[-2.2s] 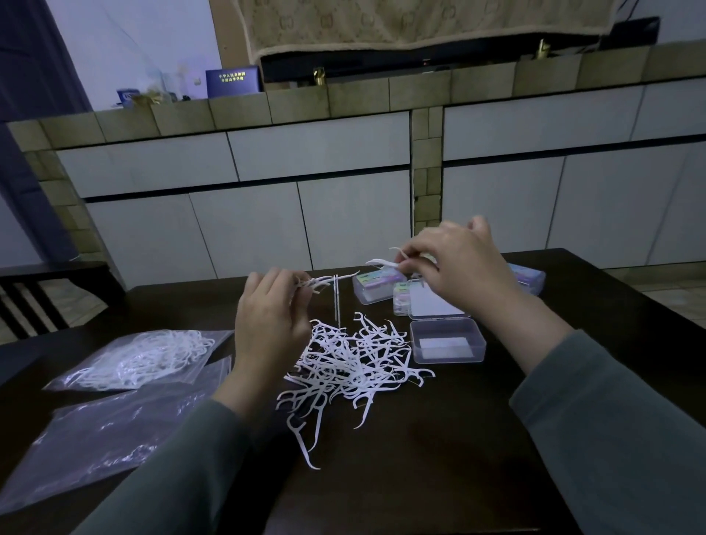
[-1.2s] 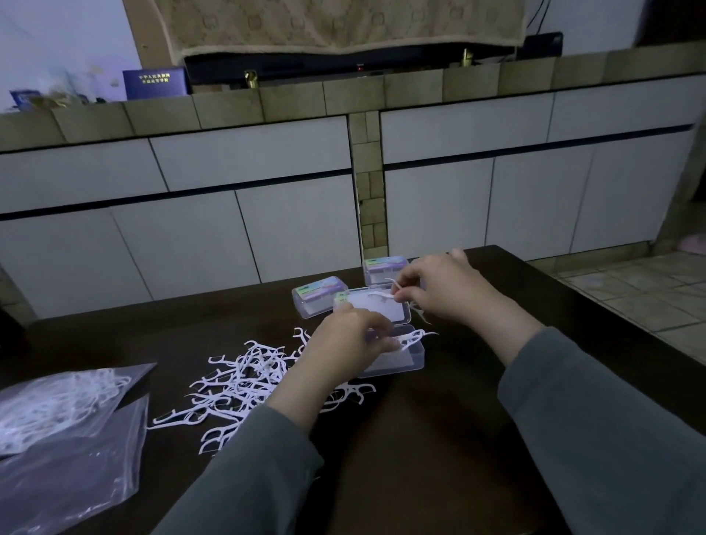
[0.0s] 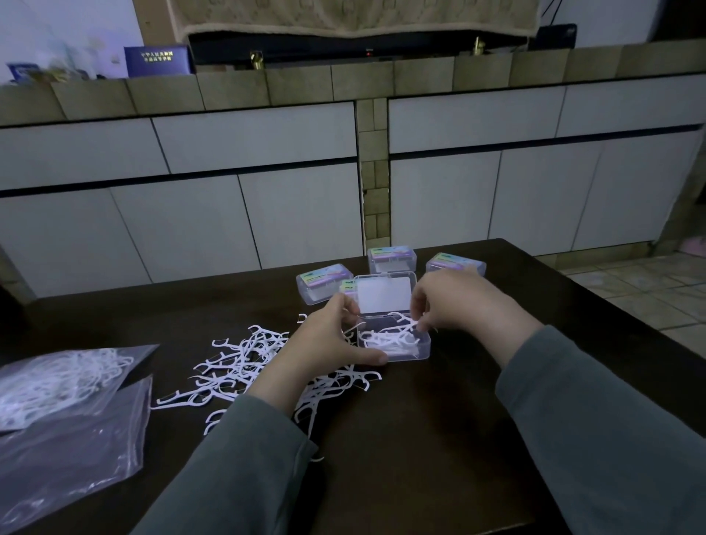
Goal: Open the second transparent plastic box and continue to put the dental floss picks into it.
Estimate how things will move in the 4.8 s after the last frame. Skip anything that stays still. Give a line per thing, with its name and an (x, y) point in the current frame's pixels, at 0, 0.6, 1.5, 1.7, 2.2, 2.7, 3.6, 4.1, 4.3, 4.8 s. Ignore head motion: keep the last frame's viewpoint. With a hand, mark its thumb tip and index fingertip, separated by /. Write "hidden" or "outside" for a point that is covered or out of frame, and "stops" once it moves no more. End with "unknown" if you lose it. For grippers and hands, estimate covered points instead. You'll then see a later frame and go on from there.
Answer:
bunch of white floss picks: hidden hidden hidden hidden hidden hidden (303, 343) (313, 308) (328, 301) (388, 294)
bunch of white floss picks: hidden hidden hidden hidden hidden hidden (255, 367) (262, 348) (278, 344) (383, 329)
left hand: (389, 355)/(364, 312) (389, 355)/(365, 314) (335, 340)/(327, 315) (282, 369)/(286, 344) (274, 438)/(296, 377) (277, 417)/(289, 373) (262, 378)/(268, 377) (269, 351)/(274, 347) (284, 346)/(287, 342) (375, 309)/(379, 303)
right hand: (412, 327)/(410, 314) (382, 329)/(385, 324) (343, 313)/(340, 305) (344, 332)/(336, 323) (305, 381)/(306, 340) (309, 381)/(313, 358) (305, 342)/(306, 333) (325, 299)/(327, 299) (337, 295)/(335, 292) (396, 290)/(392, 285)

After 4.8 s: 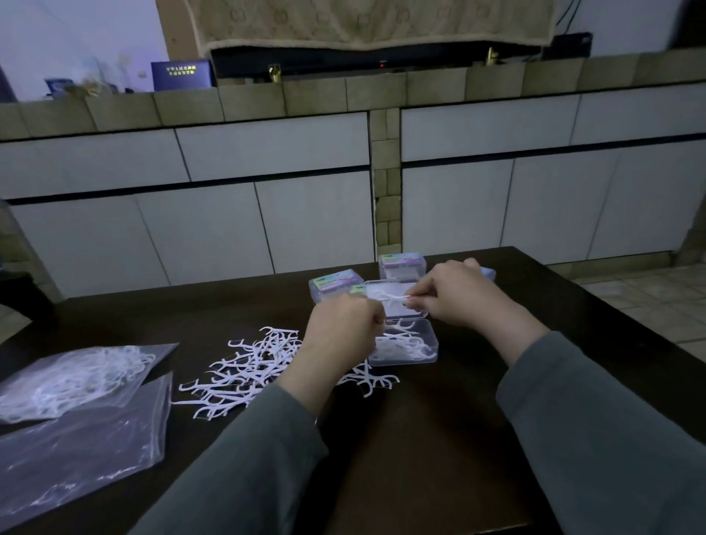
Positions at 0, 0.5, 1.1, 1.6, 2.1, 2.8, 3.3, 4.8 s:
bunch of white floss picks: (397, 299) (398, 298) (382, 328) (389, 340) (390, 339) (392, 341) (390, 340) hidden
bunch of white floss picks: (392, 333) (404, 344) hidden hidden hidden hidden hidden hidden
left hand: (384, 314)/(388, 308) (403, 334)/(376, 311) (398, 362)/(370, 296) (398, 361)/(369, 296) (398, 361)/(370, 295) (397, 361)/(371, 294) (396, 362)/(373, 313) (302, 398)/(322, 365)
right hand: (405, 296)/(400, 291) (407, 299)/(403, 295) (393, 330)/(391, 325) (399, 334)/(397, 331) (386, 319)/(386, 319) (396, 334)/(393, 329) (382, 327)/(379, 323) (354, 387)/(354, 353)

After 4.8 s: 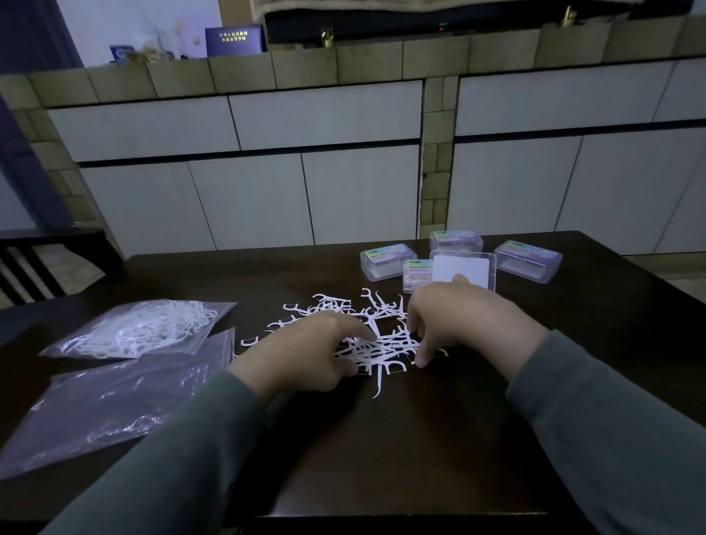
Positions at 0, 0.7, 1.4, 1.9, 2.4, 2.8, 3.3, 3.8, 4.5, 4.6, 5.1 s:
bunch of white floss picks: hidden (381, 347) (402, 312) (434, 276) (458, 289) (458, 304) (479, 314) (476, 313) hidden hidden hidden
bunch of white floss picks: hidden (356, 351) (361, 326) (386, 291) (437, 243) (449, 257) (446, 271) (471, 287) (477, 318) (465, 319) (469, 310)
left hand: (358, 364)/(378, 335) (357, 358)/(366, 340) (356, 324)/(351, 325) (373, 291)/(371, 297) (435, 252)/(439, 256) (443, 266)/(444, 271) (439, 275)/(441, 278) (458, 282)/(459, 278) (498, 321)/(500, 303) (488, 320)/(491, 307) (471, 303)/(472, 295)
right hand: (411, 358)/(410, 326) (386, 348)/(385, 334) (406, 319)/(415, 312) (441, 284)/(447, 275) (458, 295)/(459, 283) (460, 307)/(463, 297) (462, 309)/(472, 287) (479, 333)/(477, 281) (473, 331)/(463, 288) (469, 331)/(463, 288) (466, 332)/(462, 287)

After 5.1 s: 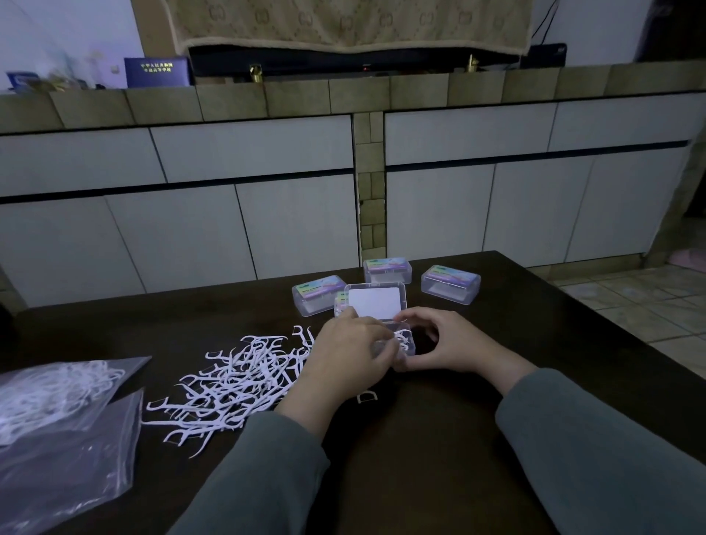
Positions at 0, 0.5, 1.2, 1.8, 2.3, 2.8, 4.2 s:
bunch of white floss picks: (397, 341) (396, 336) (368, 340) hidden hidden hidden hidden
left hand: (396, 334)/(399, 325) (399, 342)/(403, 336) (335, 323)/(346, 315) (374, 333)/(377, 325) (381, 333)/(376, 328) (359, 324)/(365, 322) (339, 314)/(344, 313)

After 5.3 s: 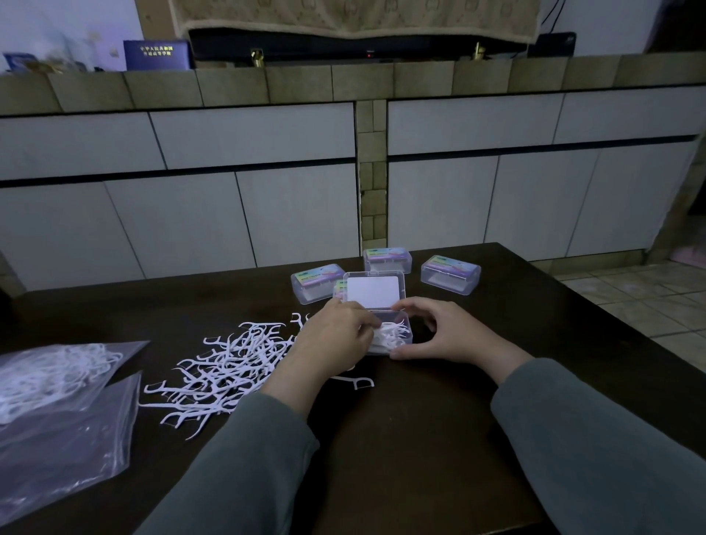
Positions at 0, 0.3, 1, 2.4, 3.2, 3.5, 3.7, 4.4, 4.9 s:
bunch of white floss picks: hidden hidden hidden hidden hidden (261, 337) (260, 327) (312, 292) (371, 291)
bunch of white floss picks: hidden hidden hidden hidden (223, 361) (230, 356) (231, 356) (244, 328) (301, 299)
left hand: (371, 319)/(382, 316) (372, 323)/(386, 318) (323, 324)/(331, 323) (199, 392)/(221, 366) (222, 366)/(223, 362) (226, 364)/(227, 362) (227, 362)/(227, 361) (241, 331)/(239, 325) (291, 301)/(290, 301)
right hand: (391, 352)/(389, 305) (392, 352)/(389, 305) (382, 350)/(394, 290) (244, 368)/(267, 343) (262, 345)/(272, 339) (270, 335)/(270, 338) (273, 325)/(267, 325) (317, 287)/(310, 280) (378, 281)/(370, 276)

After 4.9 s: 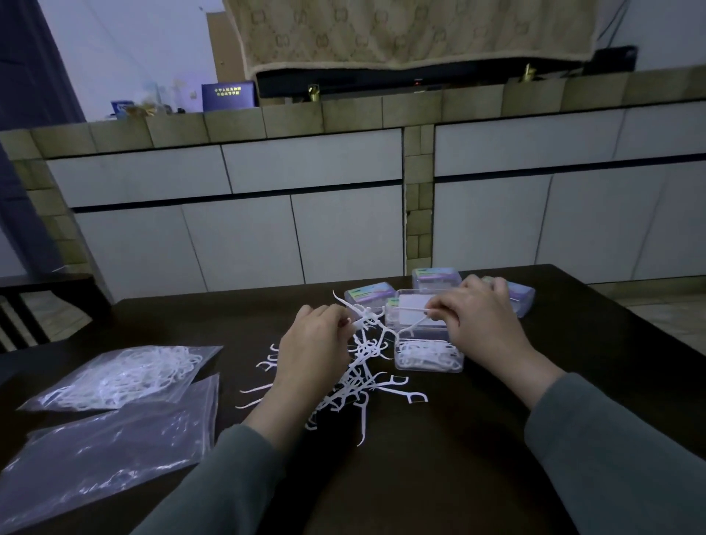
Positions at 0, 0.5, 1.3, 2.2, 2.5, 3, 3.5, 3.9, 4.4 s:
bunch of white floss picks: (425, 310) (435, 335) (452, 347) hidden hidden hidden hidden hidden hidden
bunch of white floss picks: (359, 314) (412, 300) (435, 339) (452, 346) (436, 342) (414, 340) hidden hidden hidden
left hand: (351, 316)/(348, 316) (401, 308)/(403, 304) (434, 339)/(435, 325) (455, 350)/(461, 347) (442, 337)/(443, 331) (390, 319)/(387, 311) (404, 312)/(399, 317) (463, 347)/(469, 341) (447, 337)/(456, 331)
right hand: (432, 301)/(423, 295) (436, 331)/(428, 323) (440, 368)/(443, 317) stops

